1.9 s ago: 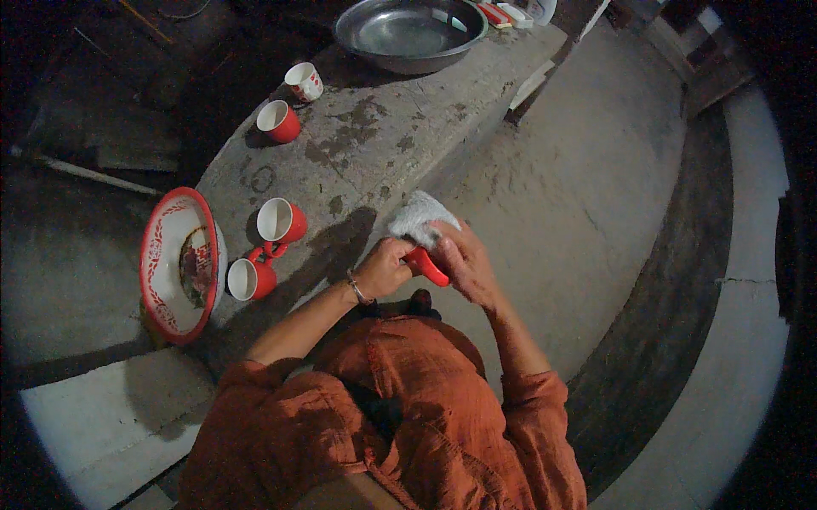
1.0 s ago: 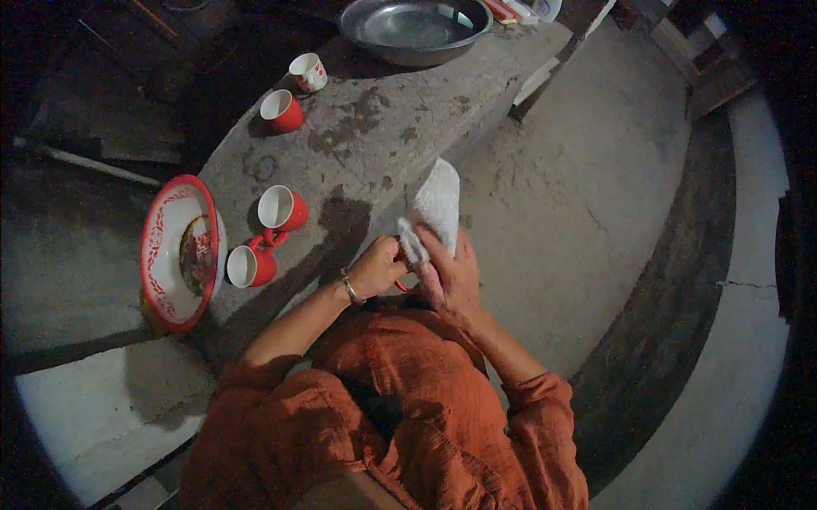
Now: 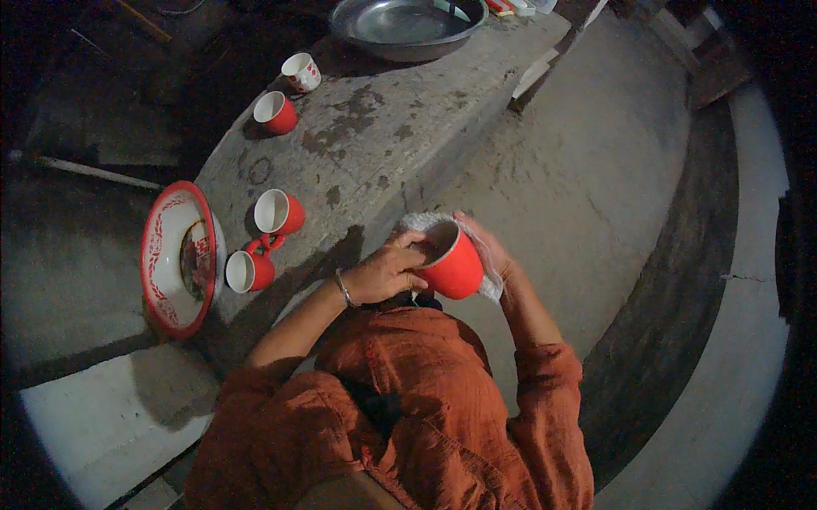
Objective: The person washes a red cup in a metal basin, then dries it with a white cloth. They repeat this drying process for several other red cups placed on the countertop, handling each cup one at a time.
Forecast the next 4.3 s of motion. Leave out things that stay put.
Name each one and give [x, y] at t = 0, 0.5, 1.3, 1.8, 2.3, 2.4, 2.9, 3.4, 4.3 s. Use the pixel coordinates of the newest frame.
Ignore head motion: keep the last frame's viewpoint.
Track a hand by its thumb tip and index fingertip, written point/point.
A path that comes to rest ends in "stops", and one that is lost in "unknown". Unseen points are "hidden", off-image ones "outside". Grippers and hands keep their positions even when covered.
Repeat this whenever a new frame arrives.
red mug with white interior: [449, 261] [412, 242] [411, 203] [432, 221] [405, 214] [400, 214] [402, 229] [396, 237] [409, 242]
white cloth: [477, 258] [450, 201] [438, 239] [438, 251] [457, 214] [469, 210] [416, 230] [431, 264] [426, 273]
left hand: [426, 287]/[428, 269] [419, 253]/[415, 244] [418, 234]/[402, 225] [426, 259]/[424, 233] [427, 249]/[410, 202] [422, 250]/[401, 197] [410, 271]/[402, 198] [393, 241]/[392, 202] [403, 217]/[408, 205]
right hand: [459, 213]/[431, 226] [431, 236]/[444, 207] [458, 224]/[443, 216] [470, 204]/[440, 199] [455, 215]/[443, 205] [466, 224]/[461, 211] [419, 266]/[423, 254] [412, 273]/[406, 253] [426, 268]/[407, 252]

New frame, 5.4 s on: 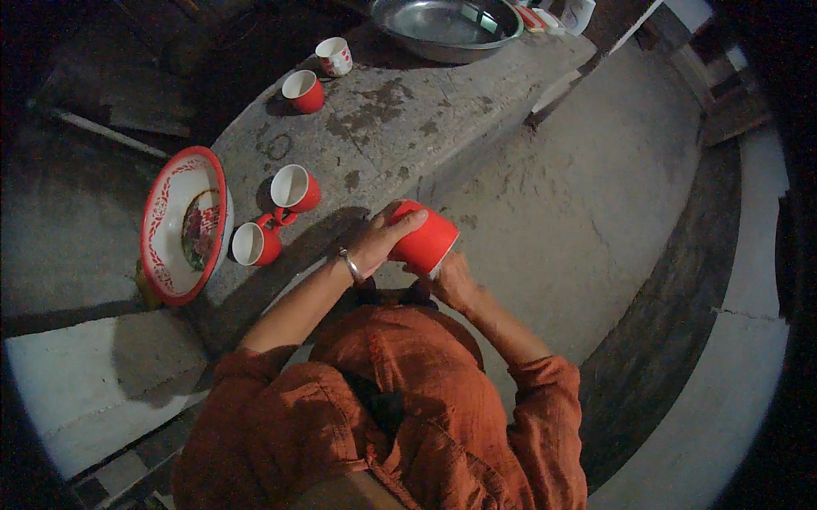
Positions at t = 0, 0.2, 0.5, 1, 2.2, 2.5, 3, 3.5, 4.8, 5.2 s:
red mug with white interior: [423, 237] [421, 232] [417, 237] [419, 233] [406, 233] [409, 233] [407, 233] [404, 246] [315, 142] [322, 146]
white cloth: [435, 270] [426, 293] [429, 270] hidden [412, 268] [422, 267] [432, 249] [431, 253] [495, 247] [502, 244]
left hand: [419, 215]/[423, 212] [417, 229]/[418, 196] [415, 207]/[421, 205] [400, 198]/[413, 198] [410, 209]/[406, 205] [413, 207]/[410, 204] [395, 208]/[411, 216] [393, 216]/[391, 216] [326, 153]/[353, 171] [332, 157]/[356, 170]
right hand: [412, 266]/[409, 251] [410, 266]/[411, 228] [420, 268]/[411, 251] [411, 263]/[410, 250] [399, 274]/[398, 244] [390, 285]/[392, 252] [405, 280]/[406, 259] [415, 280]/[417, 265] [489, 243]/[492, 234] [493, 242]/[496, 233]

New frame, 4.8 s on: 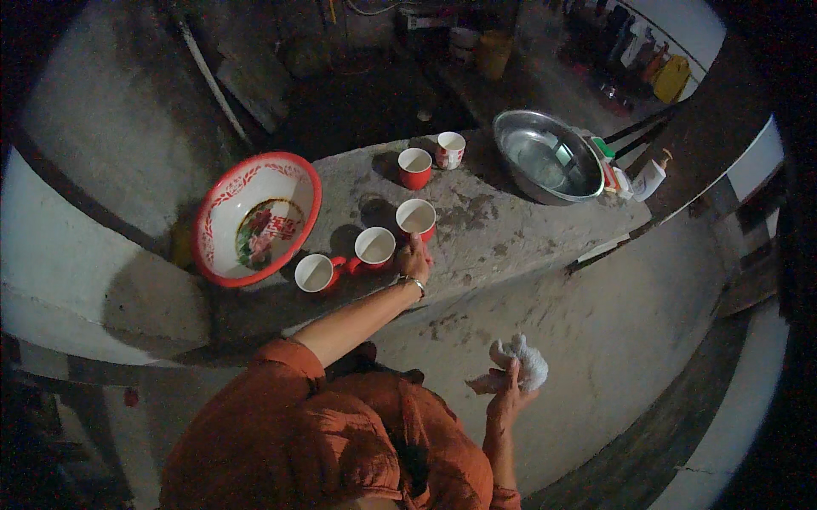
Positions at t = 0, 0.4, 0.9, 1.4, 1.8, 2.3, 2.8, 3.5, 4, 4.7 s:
red mug with white interior: [415, 168] [415, 168] [415, 168] [414, 166] [409, 172] [576, 269] [600, 327] [585, 334] [590, 329] [586, 348]
white cloth: [521, 365] [528, 364] [529, 359] [531, 352] [535, 334] [611, 336] [612, 293] [598, 300] [592, 338] [596, 326]
left hand: [411, 231]/[425, 256] [412, 236]/[425, 256] [453, 276]/[443, 273] [428, 185]/[425, 170] [410, 190]/[407, 182] [561, 266]/[562, 260] [582, 346]/[577, 341] [576, 341]/[569, 341] [571, 349]/[565, 343] [569, 348]/[562, 345]
right hand: [518, 360]/[521, 354] [523, 360]/[526, 354] [529, 355]/[531, 346] [542, 344]/[537, 338] [547, 324]/[540, 320] [624, 334]/[615, 325] [620, 312]/[609, 314] [597, 320]/[596, 300] [607, 314]/[590, 307] [600, 321]/[594, 322]

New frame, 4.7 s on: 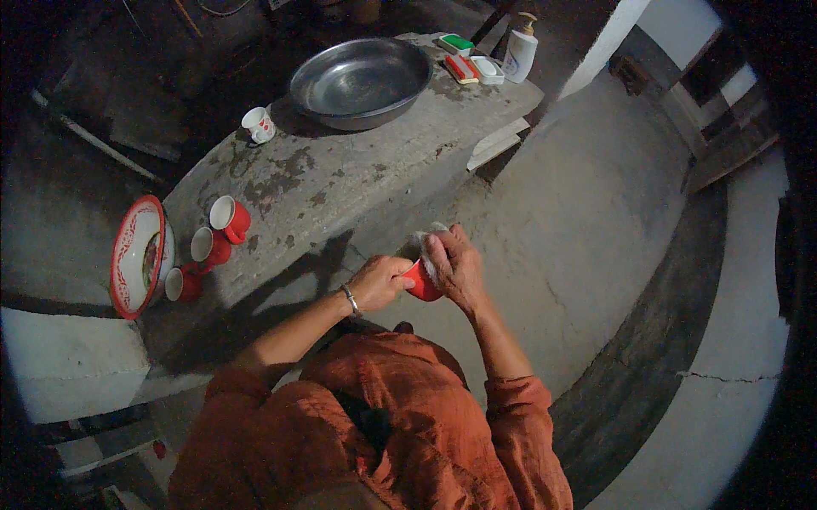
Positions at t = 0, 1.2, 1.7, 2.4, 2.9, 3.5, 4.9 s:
red mug with white interior: [425, 279] [403, 293] [412, 291] [423, 273] [408, 263] [397, 306] [385, 268]
white cloth: [433, 249] [416, 261] [423, 253] [432, 304] [418, 312] [410, 273] [417, 297]
left hand: [411, 282]/[400, 281] [397, 303]/[397, 295] [399, 300]/[410, 288] [403, 294]/[404, 284] [384, 279]/[393, 278] [384, 302]/[386, 306] [378, 254]/[388, 233]
right hand: [432, 242]/[434, 244] [434, 266]/[417, 270] [435, 264]/[419, 250] [449, 259]/[424, 252] [449, 269]/[422, 264] [403, 314]/[418, 287] [397, 292]/[394, 279]

